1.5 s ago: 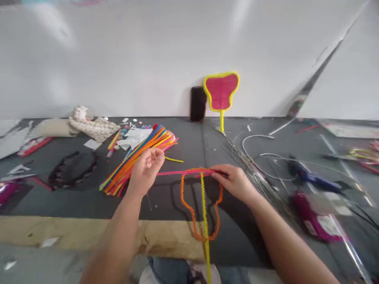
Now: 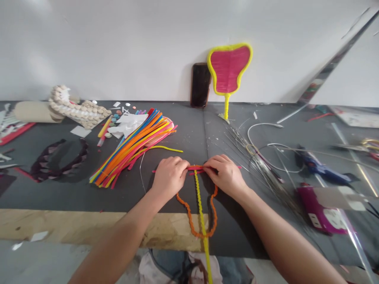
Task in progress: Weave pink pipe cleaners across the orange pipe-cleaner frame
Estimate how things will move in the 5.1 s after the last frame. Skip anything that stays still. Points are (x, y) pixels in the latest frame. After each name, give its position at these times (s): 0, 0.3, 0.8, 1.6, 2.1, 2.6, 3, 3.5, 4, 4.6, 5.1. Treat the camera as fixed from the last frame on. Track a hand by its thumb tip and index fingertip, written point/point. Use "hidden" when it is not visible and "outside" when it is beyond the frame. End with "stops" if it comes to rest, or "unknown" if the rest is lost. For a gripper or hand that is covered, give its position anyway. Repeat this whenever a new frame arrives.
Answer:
orange pipe-cleaner frame with yellow stem: (200, 202) (200, 201) (192, 191) (203, 191) (207, 185) (201, 192) (197, 193) (196, 194) (196, 195) (196, 197) (198, 194)
pink pipe cleaner: (197, 168) (197, 168) (188, 158) (209, 158) (211, 152) (203, 160) (212, 152) (239, 147) (216, 164) (211, 164) (208, 160)
left hand: (186, 169)/(187, 169) (191, 168)/(189, 167) (177, 159)/(178, 160) (182, 157)/(177, 146) (156, 143)/(172, 147) (195, 167)/(195, 164) (189, 166)/(193, 162) (190, 166)/(192, 162) (192, 168)/(194, 164) (194, 170)/(196, 166) (180, 154)/(189, 156)
right hand: (205, 166)/(203, 169) (205, 167)/(203, 170) (240, 148)/(239, 143) (212, 156)/(210, 156) (222, 151)/(219, 150) (212, 158)/(208, 156) (225, 153)/(216, 149) (235, 147)/(233, 140) (211, 166)/(207, 163) (205, 171)/(200, 167) (207, 166)/(204, 169)

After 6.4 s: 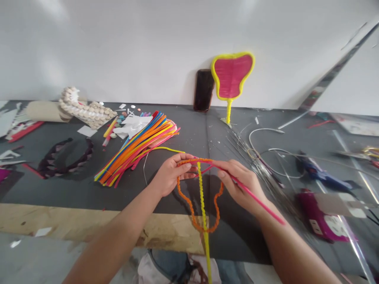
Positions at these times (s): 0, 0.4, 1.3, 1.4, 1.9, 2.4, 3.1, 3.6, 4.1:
orange pipe-cleaner frame with yellow stem: (202, 196) (204, 197) (202, 202) (202, 202) (202, 202) (201, 204) (201, 202) (204, 202) (204, 205)
pink pipe cleaner: (211, 164) (208, 163) (208, 169) (207, 169) (207, 170) (204, 172) (205, 168) (208, 167) (208, 169)
left hand: (194, 165)/(193, 158) (198, 168)/(197, 161) (201, 171)/(194, 153) (201, 171)/(193, 153) (201, 170)/(193, 156) (201, 173)/(195, 157) (197, 170)/(194, 157) (193, 176)/(198, 175) (196, 175)/(196, 176)
right hand: (220, 172)/(210, 165) (217, 168)/(212, 166) (212, 171)/(209, 170) (211, 171)/(208, 170) (209, 171)/(211, 174) (203, 172)/(205, 174) (209, 170)/(204, 169) (214, 169)/(210, 169) (214, 171)/(213, 177)

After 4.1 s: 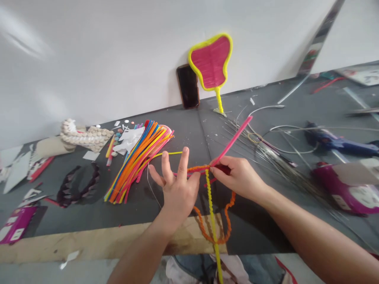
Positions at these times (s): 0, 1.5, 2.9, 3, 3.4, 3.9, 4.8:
orange pipe-cleaner frame with yellow stem: (210, 204) (211, 202) (206, 204) (205, 204) (202, 210) stops
pink pipe cleaner: (207, 167) (210, 165) (208, 168) (207, 168) (202, 174) stops
left hand: (197, 175)/(197, 176) (193, 176)/(199, 178) (197, 178)/(194, 156) (199, 178)/(200, 165) (199, 175)/(198, 177) (199, 173)/(194, 175) (201, 178)/(199, 174)
right hand: (214, 168)/(214, 174) (218, 167)/(214, 171) (212, 168)/(209, 171) (212, 168)/(208, 170) (207, 175)/(201, 176) (208, 173)/(204, 177) (205, 173)/(199, 175)

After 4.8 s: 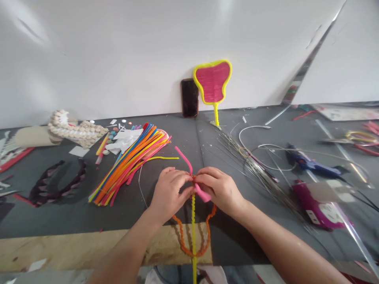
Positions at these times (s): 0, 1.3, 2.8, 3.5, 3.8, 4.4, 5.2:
orange pipe-cleaner frame with yellow stem: (194, 216) (198, 224) (195, 208) (200, 199) (199, 198) (197, 199) (199, 202)
pink pipe cleaner: (194, 179) (199, 183) (190, 175) (192, 167) stops
left hand: (195, 185)/(193, 181) (198, 188)/(201, 190) (182, 174)/(178, 179) (179, 168)/(172, 171) (179, 168)/(171, 171) (177, 167)/(168, 171) (175, 169)/(167, 172)
right hand: (200, 180)/(193, 182) (198, 180)/(196, 180) (204, 171)/(211, 174) (211, 165)/(214, 166) (212, 164)/(214, 166) (211, 163)/(213, 163) (210, 167)/(216, 167)

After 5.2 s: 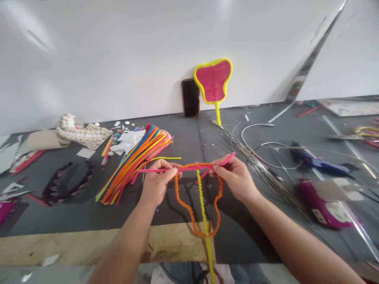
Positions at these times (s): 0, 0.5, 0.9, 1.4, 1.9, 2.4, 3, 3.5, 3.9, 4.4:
orange pipe-cleaner frame with yellow stem: (201, 200) (206, 201) (202, 215) (200, 222) (198, 221) (197, 219) (198, 220) (198, 221) (197, 217) (198, 217)
pink pipe cleaner: (193, 168) (198, 168) (191, 182) (189, 187) (185, 187) stops
left hand: (177, 168)/(170, 172) (171, 179)/(170, 164) (180, 169)/(184, 167) (191, 193)/(196, 186) (191, 187)/(191, 184) (189, 186)/(189, 184) (190, 187)/(189, 184) (190, 188)/(190, 185) (190, 186)/(190, 184) (189, 185)/(189, 184)
right hand: (212, 166)/(217, 166) (218, 165)/(224, 164) (207, 177)/(214, 176) (206, 184)/(210, 185) (202, 183)/(205, 181) (201, 193)/(196, 183) (202, 181)/(199, 182) (205, 183)/(202, 180) (204, 177)/(206, 178) (208, 176)/(216, 177)

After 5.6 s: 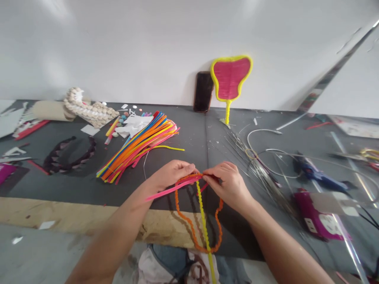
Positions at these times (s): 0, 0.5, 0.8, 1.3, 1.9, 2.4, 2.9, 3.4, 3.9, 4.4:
orange pipe-cleaner frame with yellow stem: (202, 211) (203, 208) (205, 208) (208, 207) (215, 197) (213, 197) (212, 196) (208, 203) (196, 203) (196, 203)
pink pipe cleaner: (193, 179) (196, 171) (197, 172) (201, 173) (207, 164) (206, 164) (207, 162) (205, 167) (193, 169) (191, 169)
left hand: (198, 166)/(200, 177) (202, 175)/(196, 167) (202, 173)/(195, 172) (205, 174)/(199, 175) (196, 161)/(192, 165) (196, 163)/(187, 157) (185, 153)/(181, 148) (206, 170)/(209, 170) (192, 169)/(192, 172) (190, 174)/(194, 173)
right hand: (205, 175)/(203, 176) (208, 171)/(205, 172) (206, 173)/(203, 171) (210, 175)/(205, 169) (218, 166)/(215, 159) (216, 167)/(214, 160) (217, 165)/(215, 159) (211, 174)/(206, 166) (210, 169)/(207, 170) (207, 169)/(201, 170)

